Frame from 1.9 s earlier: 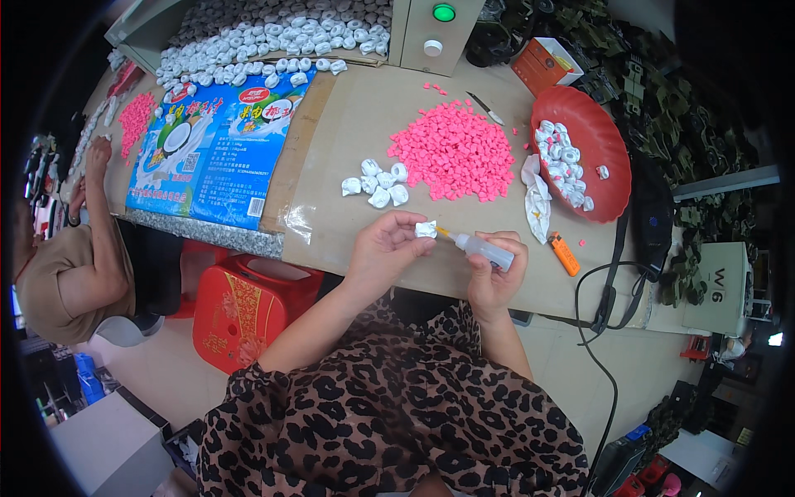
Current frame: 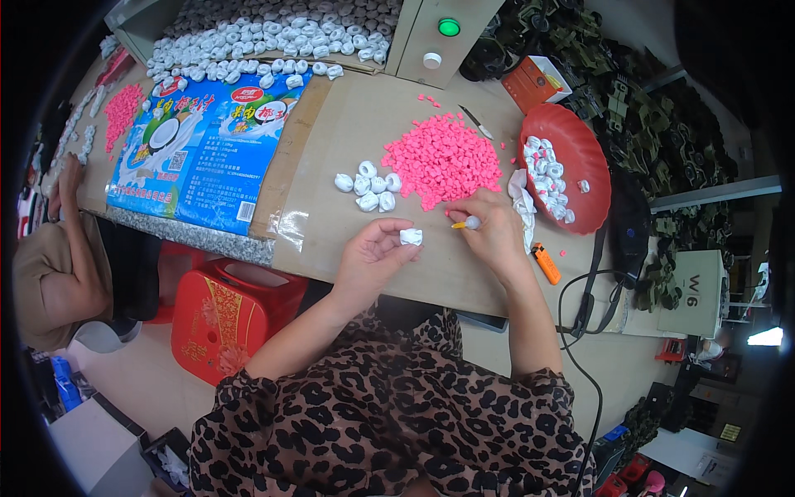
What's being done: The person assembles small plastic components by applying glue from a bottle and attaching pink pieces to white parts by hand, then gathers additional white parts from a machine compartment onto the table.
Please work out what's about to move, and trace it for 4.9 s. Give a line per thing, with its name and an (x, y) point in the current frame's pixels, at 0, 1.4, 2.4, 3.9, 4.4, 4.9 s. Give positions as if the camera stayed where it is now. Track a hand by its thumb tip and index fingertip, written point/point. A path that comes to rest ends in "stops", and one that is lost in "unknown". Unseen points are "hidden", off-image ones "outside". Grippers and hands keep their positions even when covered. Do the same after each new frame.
glue bottle with yellow nozzle: (471, 222) (463, 236) (463, 254) (470, 234) (492, 230) (473, 249)
small white plastic part: hidden (414, 235) (417, 246) hidden (383, 240) (388, 244)
small white plastic part: (368, 201) (368, 201) (368, 201) hidden (412, 227) (410, 231)
right hand: (463, 219)/(460, 210) (461, 232)/(458, 224) (429, 249)/(433, 242) (477, 237)/(470, 223) (504, 236)/(503, 221) (471, 258)/(481, 242)

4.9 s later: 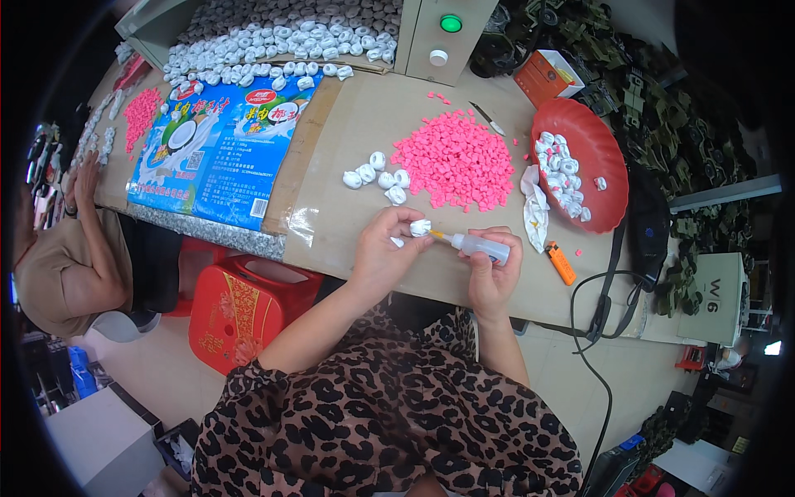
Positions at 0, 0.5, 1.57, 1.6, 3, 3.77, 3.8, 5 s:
glue bottle with yellow nozzle: (481, 246) (480, 246) (479, 253) (480, 253) (514, 229) (483, 219) (492, 218) (469, 246)
left hand: (426, 240)/(420, 220) (427, 241)/(422, 221) (426, 245)/(420, 225) (426, 245)/(421, 224) (427, 243)/(423, 221) (427, 251)/(424, 224) (427, 250)/(425, 222) (424, 247)/(434, 227)
right hand: (478, 254)/(490, 238) (476, 254)/(487, 239) (472, 261)/(487, 245) (472, 260)/(488, 244) (502, 236)/(517, 215) (469, 215)/(470, 207) (471, 215)/(472, 207) (438, 238)/(440, 232)

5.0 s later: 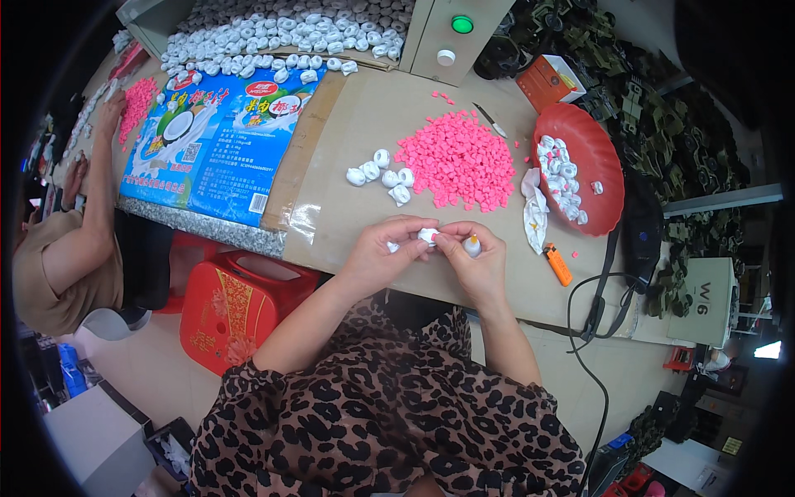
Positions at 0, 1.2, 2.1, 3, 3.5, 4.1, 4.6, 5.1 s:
glue bottle with yellow nozzle: (472, 246) (476, 230) (505, 223) (491, 242) stops
small white plastic part: (393, 247) (367, 234) (401, 224) (396, 232) stops
small white plastic part: (427, 236) (379, 217) (408, 220) stops
small white plastic part: (400, 194) (400, 194) (429, 217) stops
left hand: (428, 246)/(438, 227) (385, 207)/(397, 198) (430, 227)/(431, 207) stops
right hand: (441, 238)/(443, 232) (476, 233)/(478, 214) (525, 224)/(520, 214) (487, 247)/(498, 234) (487, 246)/(498, 234) (479, 251)/(494, 237) stops

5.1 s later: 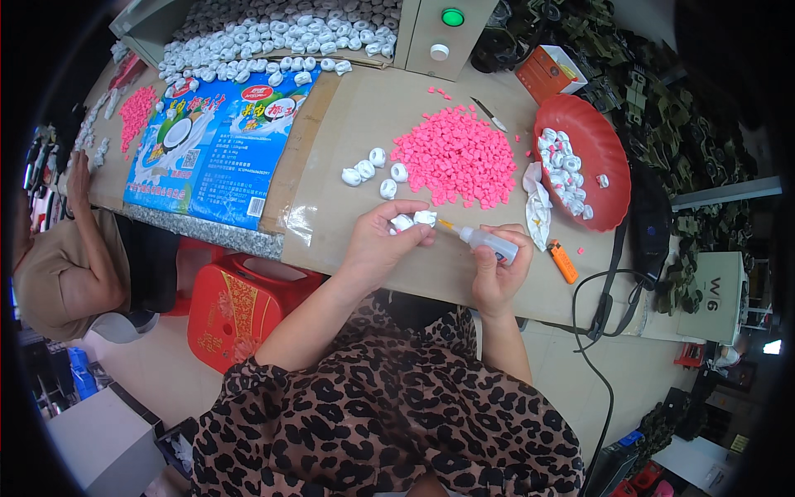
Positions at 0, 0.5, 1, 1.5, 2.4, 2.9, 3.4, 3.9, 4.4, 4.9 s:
glue bottle with yellow nozzle: (489, 242) (489, 243) (526, 223) (515, 218) (476, 233) (471, 229) (467, 239) stops
right hand: (481, 248)/(499, 235) (481, 248)/(498, 235) (531, 232)/(536, 215) (497, 216)/(506, 200) (447, 236)/(449, 230) (443, 236)/(449, 230) (441, 235)/(439, 227) (439, 234)/(436, 227) stops

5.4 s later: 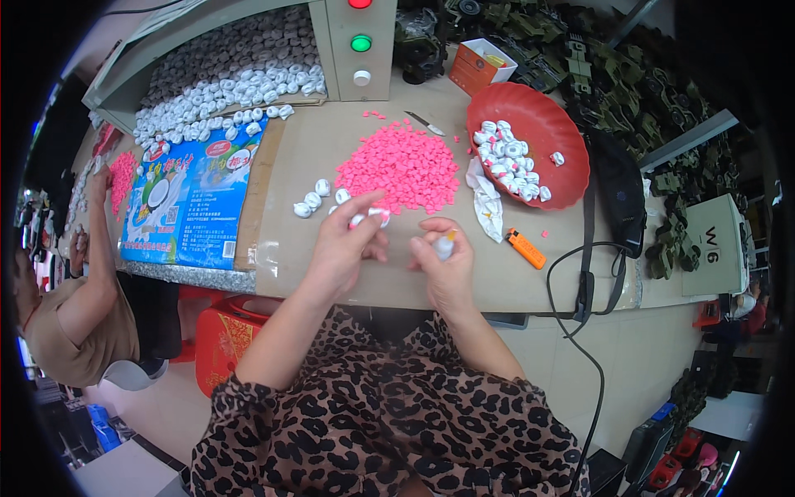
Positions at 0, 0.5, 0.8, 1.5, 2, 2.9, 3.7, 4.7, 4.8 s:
glue bottle with yellow nozzle: (445, 245) (515, 250) (510, 248) (459, 219) (435, 239) (431, 241) stops
small white plastic part: (334, 210) (334, 210) (334, 210) (353, 230) (367, 231) stops
left hand: (387, 218)/(393, 206) (533, 140)/(512, 133) (458, 163)/(458, 142) (361, 236)/(363, 218) (380, 241)/(377, 222) stops
right hand: (417, 243)/(423, 230) (513, 257)/(520, 232) (508, 255)/(511, 233) (480, 214)/(472, 206) (432, 243)/(443, 229) (424, 247)/(440, 232) stops

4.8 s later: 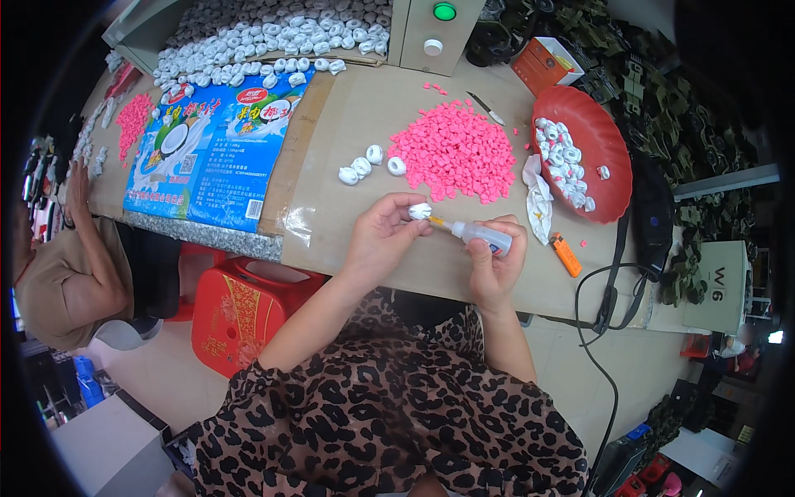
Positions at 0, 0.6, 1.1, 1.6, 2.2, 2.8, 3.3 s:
glue bottle with yellow nozzle: (482, 235) (483, 232) (510, 213) (527, 215) (527, 222) (473, 223) (473, 224)
tiny pink plastic piece: hidden hidden hidden hidden (489, 209) (430, 223) hidden
right hand: (474, 241)/(493, 227) (477, 239)/(495, 225) (508, 222)/(517, 195) (508, 214)/(510, 203) (491, 218)/(493, 212) (440, 223)/(449, 218) (440, 221)/(442, 212)

